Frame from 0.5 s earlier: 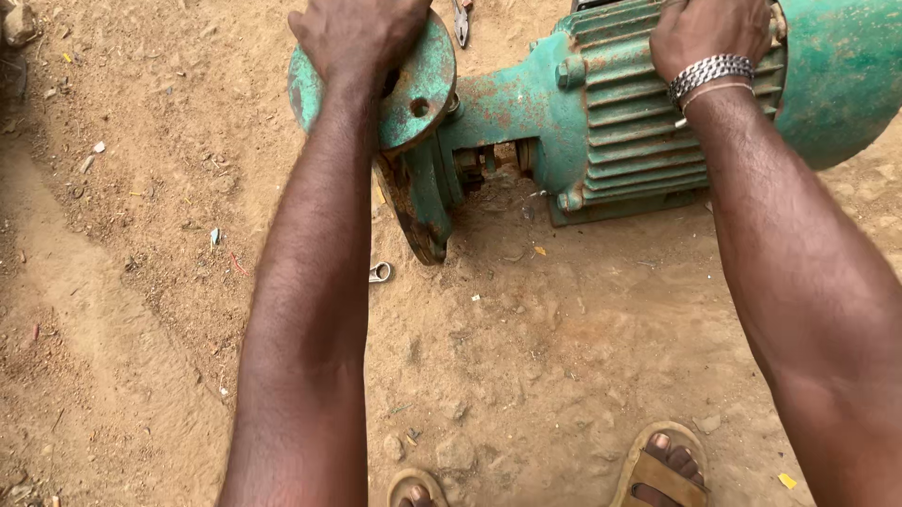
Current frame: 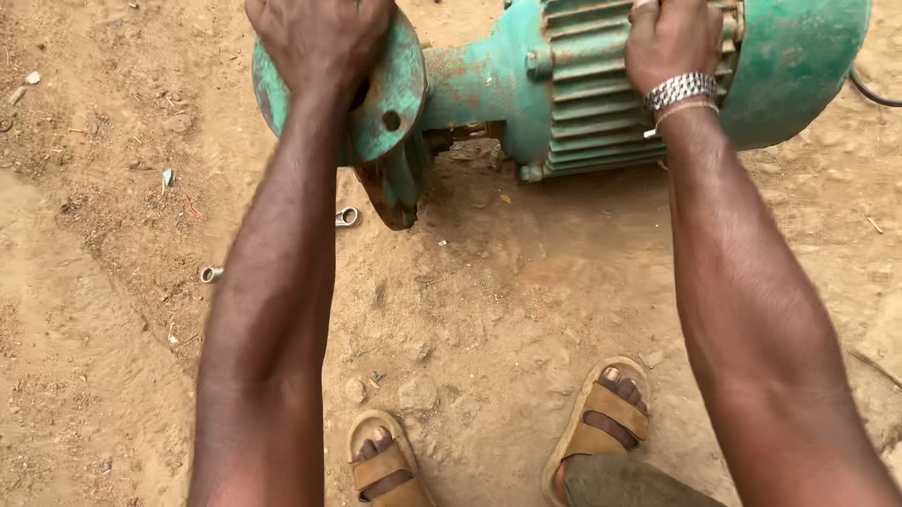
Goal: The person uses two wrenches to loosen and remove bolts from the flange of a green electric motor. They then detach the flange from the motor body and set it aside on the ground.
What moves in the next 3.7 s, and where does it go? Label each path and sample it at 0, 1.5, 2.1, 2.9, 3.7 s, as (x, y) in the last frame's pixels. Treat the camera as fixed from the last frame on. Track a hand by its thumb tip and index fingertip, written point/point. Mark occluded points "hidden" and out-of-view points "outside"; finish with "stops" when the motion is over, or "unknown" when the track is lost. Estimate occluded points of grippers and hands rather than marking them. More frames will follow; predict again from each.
green electric motor with pump flange: (564, 82) (581, 243) (585, 236) (594, 229) (599, 206)
left hand: outside (393, 396)/(391, 387) (340, 183)/(336, 176) (380, 249)/(372, 199) (413, 180)/(410, 162)
right hand: outside/(643, 7) (746, 230)/(756, 186) (717, 253)/(729, 167) (666, 309)/(688, 260) (625, 268)/(668, 235)

